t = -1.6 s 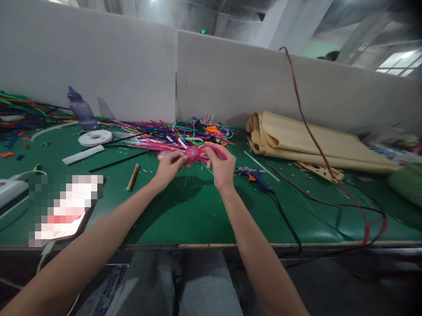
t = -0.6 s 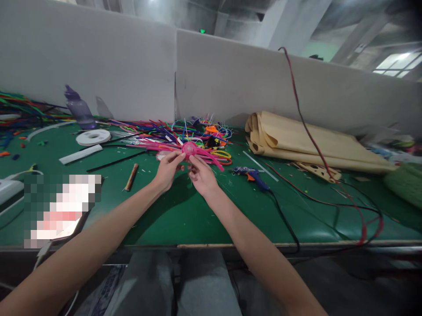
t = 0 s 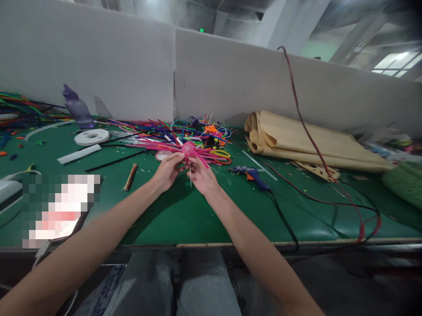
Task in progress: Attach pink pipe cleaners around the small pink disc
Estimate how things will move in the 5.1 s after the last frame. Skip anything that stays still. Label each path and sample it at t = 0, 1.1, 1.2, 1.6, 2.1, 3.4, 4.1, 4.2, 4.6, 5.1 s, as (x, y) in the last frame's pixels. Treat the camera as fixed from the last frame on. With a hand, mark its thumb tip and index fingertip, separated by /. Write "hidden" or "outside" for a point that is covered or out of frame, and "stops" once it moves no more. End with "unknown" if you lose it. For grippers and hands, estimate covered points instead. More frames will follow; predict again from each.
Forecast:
pink disc with spokes and pink pipe cleaner: (189, 149) (178, 142) (179, 142) (184, 145) (188, 150) (179, 144) (176, 142) (177, 143) (188, 151) (188, 148)
left hand: (185, 155)/(184, 157) (175, 148)/(174, 150) (176, 150)/(175, 151) (180, 152)/(178, 153) (183, 155)/(183, 157) (176, 149)/(177, 152) (174, 146)/(174, 150) (176, 147)/(176, 151) (183, 155)/(184, 157) (185, 152)/(185, 156)
right hand: (189, 157)/(190, 158) (190, 157)/(189, 156) (188, 157)/(186, 156) (191, 155)/(189, 153) (189, 157)/(190, 158) (179, 172)/(183, 176) (217, 143)/(216, 153) (212, 143)/(207, 151) (195, 151)/(195, 162) (192, 155)/(187, 162)

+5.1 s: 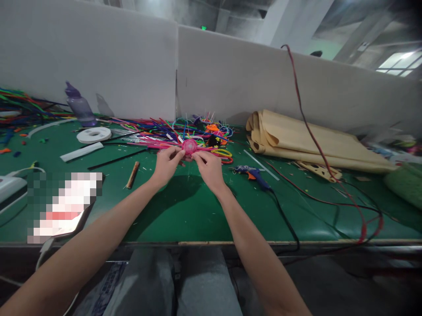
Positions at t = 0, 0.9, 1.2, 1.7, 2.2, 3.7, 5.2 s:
pink disc with spokes and pink pipe cleaner: (190, 147) (194, 151) stops
left hand: (187, 151)/(187, 154) (192, 156)/(191, 159) (189, 154)/(191, 158) (191, 155)/(191, 158) (192, 156)/(190, 160) (192, 159)/(187, 160) (193, 163)/(191, 155)
right hand: (194, 153)/(189, 160) (195, 154)/(196, 160) (194, 153)/(199, 162) (191, 156)/(192, 158) (193, 156)/(192, 159) (196, 154)/(199, 165) (195, 157)/(200, 163)

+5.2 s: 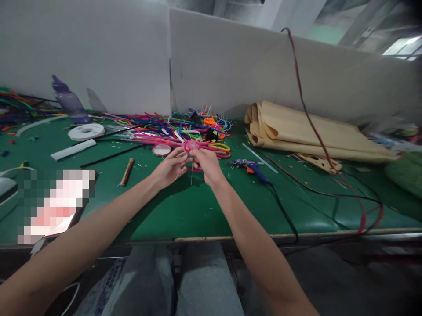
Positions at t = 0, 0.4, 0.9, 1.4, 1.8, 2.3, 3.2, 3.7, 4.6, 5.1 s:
left hand: (188, 158)/(186, 150) (188, 154)/(192, 145) (190, 159)/(194, 146) (188, 154)/(188, 152) (187, 152)/(186, 155) (185, 150)/(179, 151) (183, 147)/(178, 150) (184, 149)/(185, 150) stops
right hand: (190, 151)/(196, 158) (195, 148)/(198, 154) (195, 150)/(199, 153) (191, 154)/(196, 157) (189, 153)/(198, 158) (193, 148)/(191, 150) (194, 151)/(194, 158) (194, 151)/(193, 157) (190, 152)/(188, 150) (190, 149)/(191, 154)

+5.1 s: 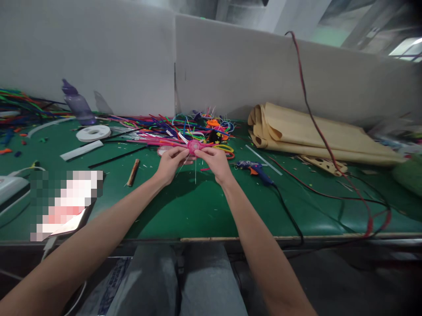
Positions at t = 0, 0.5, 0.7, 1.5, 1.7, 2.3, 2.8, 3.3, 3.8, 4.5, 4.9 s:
right hand: (195, 151)/(196, 155) (195, 150)/(199, 159) (195, 150)/(198, 157) (197, 150)/(203, 158) (195, 151)/(203, 159) (194, 152)/(200, 160) (196, 151)/(205, 159) (195, 151)/(199, 158) (195, 150)/(200, 157) (196, 151)/(204, 159) (195, 151)/(200, 157)

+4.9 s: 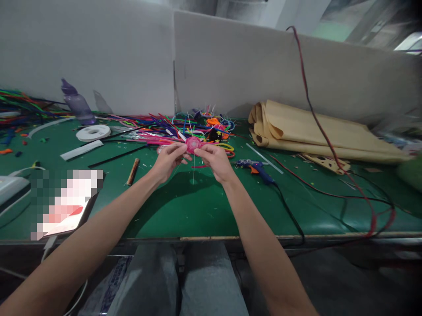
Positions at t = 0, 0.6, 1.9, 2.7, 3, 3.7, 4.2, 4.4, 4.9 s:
left hand: (187, 144)/(189, 148) (188, 147)/(187, 150) (191, 150)/(192, 150) (190, 148)/(188, 151) (188, 145)/(187, 148) (186, 146)/(186, 148) (192, 150)/(191, 154) stops
right hand: (194, 149)/(200, 156) (192, 149)/(194, 155) (196, 149)/(196, 150) (196, 148)/(197, 147) (198, 147)/(199, 147) (196, 150)/(198, 151) (200, 147)/(202, 146) stops

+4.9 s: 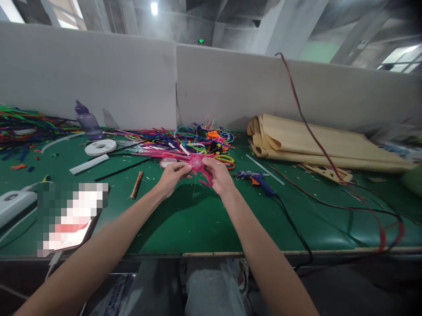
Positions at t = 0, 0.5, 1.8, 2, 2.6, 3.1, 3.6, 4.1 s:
pink disc with spokes and pink pipe cleaner: (196, 162) (183, 155) (175, 152) (180, 154) (186, 158) (190, 161) (193, 161) (194, 157)
left hand: (193, 166)/(195, 169) (185, 158)/(187, 160) (175, 152)/(173, 155) (182, 157)/(180, 159) (189, 163)/(188, 162) (192, 166)/(191, 166) (190, 165)/(190, 164) (193, 163)/(194, 162)
right hand: (203, 160)/(205, 160) (195, 164)/(195, 165) (206, 162)/(205, 167) (216, 154)/(214, 158) (201, 159)/(199, 158) (200, 162)/(195, 159) (200, 162)/(198, 165) (201, 160)/(199, 161)

